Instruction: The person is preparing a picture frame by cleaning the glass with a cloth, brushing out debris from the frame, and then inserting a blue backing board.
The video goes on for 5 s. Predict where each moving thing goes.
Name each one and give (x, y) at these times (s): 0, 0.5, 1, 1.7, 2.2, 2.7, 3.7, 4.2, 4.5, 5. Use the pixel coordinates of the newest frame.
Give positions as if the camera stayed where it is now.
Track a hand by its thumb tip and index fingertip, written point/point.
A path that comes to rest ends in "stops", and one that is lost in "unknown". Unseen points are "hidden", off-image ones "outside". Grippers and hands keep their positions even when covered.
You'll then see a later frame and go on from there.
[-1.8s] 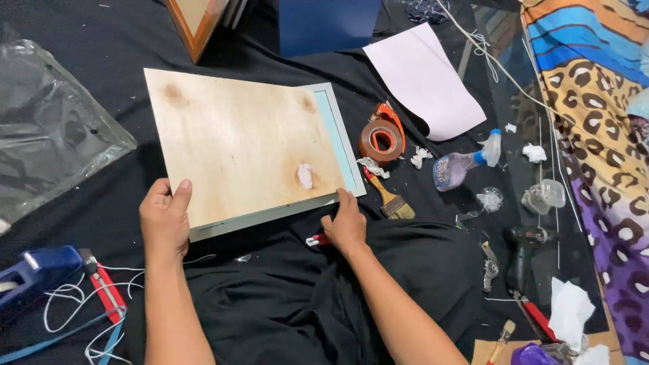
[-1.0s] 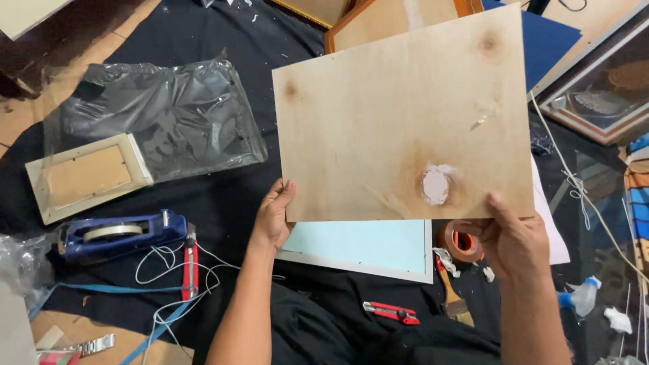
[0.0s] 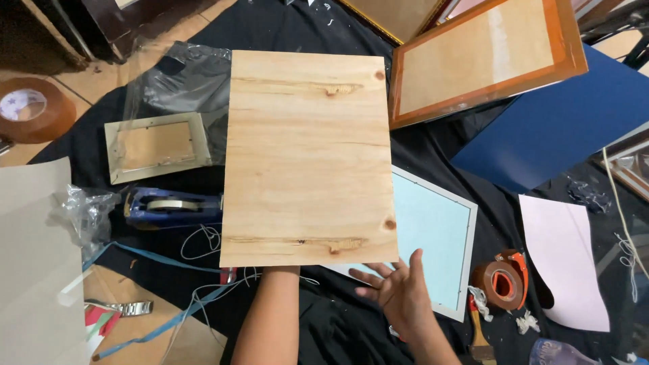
plywood backing board: (308, 154) (419, 61) (419, 83) (418, 128) stops
light blue paper sheet: (431, 233) (431, 233) (431, 233) (394, 221) (374, 224) (216, 108) (254, 130) stops
white picture frame with glass: (446, 241) (446, 241) (446, 241) (446, 241) (436, 256) (383, 234) (381, 232) (389, 234) (377, 226) (387, 237)
crumpled white wiping tissue: (480, 302) (480, 302) (480, 302) (480, 302) (480, 302) (480, 302) (480, 302) (480, 302) (464, 301) (438, 290)
left hand: (244, 175)/(269, 168) (301, 170)/(301, 174) (321, 189)/(305, 184) (334, 220)/(322, 213) (319, 216)/(314, 206) (156, 154)/(148, 150) (325, 223)/(318, 227) (324, 223)/(320, 226) (312, 223)/(301, 216) (317, 235)/(305, 217)
right hand: (424, 249)/(374, 252) (463, 117)/(464, 120) (451, 97)/(454, 95) (428, 293)/(445, 291) (443, 287)/(453, 293) (406, 292)/(434, 298) (421, 320)/(429, 318) (416, 312)/(428, 306) (457, 302)/(463, 307) (441, 296)/(442, 292)

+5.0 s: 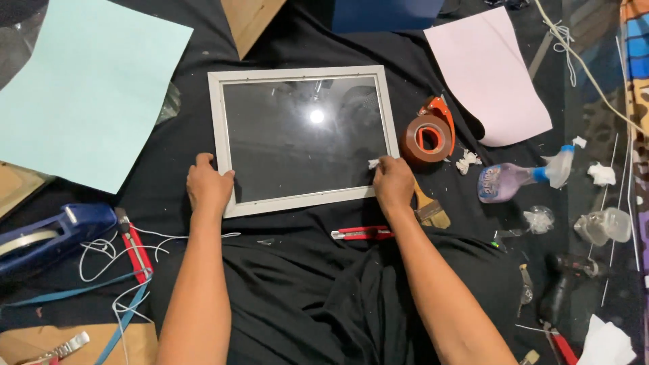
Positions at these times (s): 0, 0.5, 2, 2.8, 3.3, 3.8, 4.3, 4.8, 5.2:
white picture frame with glass: (304, 138) (284, 128) stops
crumpled white wiping tissue: (374, 164) (257, 182) (378, 144) (380, 134) (312, 131) (228, 140) (375, 111) (296, 110) (294, 104)
left hand: (230, 173)/(209, 160) (221, 172)/(209, 160) (221, 170)/(209, 156) (222, 171)/(213, 158) (224, 174)/(213, 161) (218, 174)/(212, 161) (224, 170)/(212, 160) (227, 171)/(211, 169) (226, 168)/(206, 146)
right hand: (381, 168)/(382, 164) (266, 185)/(265, 187) (378, 150)/(379, 153) (376, 141)/(380, 142) (313, 141)/(316, 142) (226, 154)/(231, 151) (373, 118)/(376, 120) (297, 119)/(299, 120) (293, 116)/(291, 118)

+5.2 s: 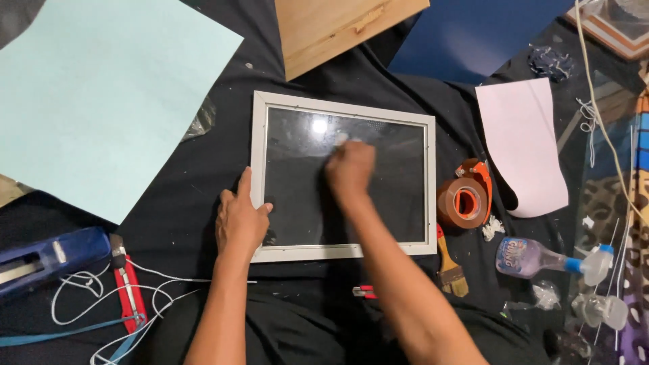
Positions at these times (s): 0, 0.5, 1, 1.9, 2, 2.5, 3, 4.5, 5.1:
crumpled white wiping tissue: (342, 140) (407, 143) (274, 129) (313, 124) (374, 130) (291, 114) (276, 231) (399, 223) (327, 217)
right hand: (341, 155)/(338, 156) (411, 154)/(412, 155) (273, 147)/(275, 144) (320, 134)/(321, 135) (377, 140)/(379, 140) (295, 126)/(292, 127) (283, 243)/(280, 245) (401, 235)/(400, 231) (334, 238)/(333, 231)

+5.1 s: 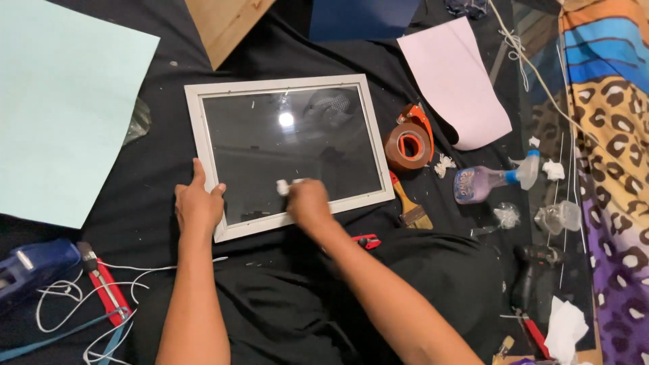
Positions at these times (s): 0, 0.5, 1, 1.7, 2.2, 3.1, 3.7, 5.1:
crumpled white wiping tissue: (283, 187) (226, 183) (323, 132) (307, 109) (229, 197) (301, 190) (332, 183) (216, 177)
right hand: (295, 204)/(293, 198) (228, 199)/(224, 197) (325, 144)/(322, 144) (309, 121)/(312, 119) (239, 210)/(231, 211) (305, 199)/(307, 200) (335, 194)/(336, 192) (223, 192)/(223, 192)

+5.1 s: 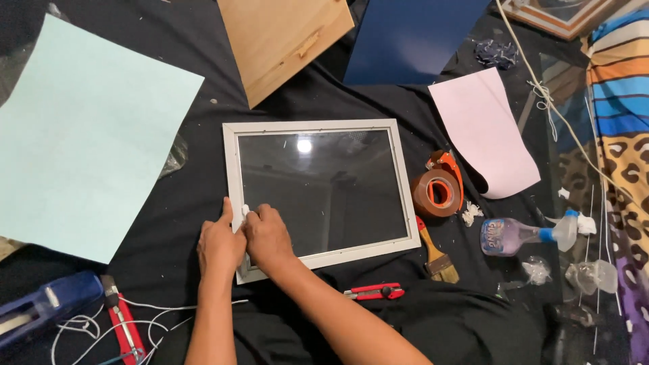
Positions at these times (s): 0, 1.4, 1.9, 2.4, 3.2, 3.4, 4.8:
crumpled white wiping tissue: (245, 211) (244, 173) (381, 144) (278, 144) (238, 135) (245, 191) (356, 215)
right hand: (250, 227)/(251, 227) (247, 187)/(247, 187) (382, 155)/(385, 153) (286, 157)/(287, 155) (242, 139)/(243, 142) (253, 199)/(254, 200) (362, 227)/(358, 219)

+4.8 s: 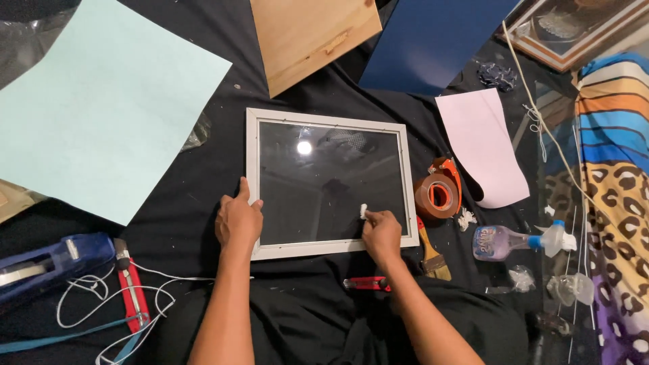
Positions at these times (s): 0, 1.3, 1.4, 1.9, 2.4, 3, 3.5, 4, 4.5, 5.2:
crumpled white wiping tissue: (363, 211) (279, 203) (326, 198) (382, 200) (314, 189) (275, 178) (356, 163) (369, 146) (334, 171) (278, 211)
right hand: (368, 223)/(364, 216) (287, 214)/(286, 215) (330, 215)/(331, 210) (384, 208)/(382, 205) (317, 207)/(316, 206) (275, 190)/(276, 191) (354, 170)/(353, 174) (371, 157)/(372, 157) (262, 145)/(262, 144) (281, 224)/(284, 227)

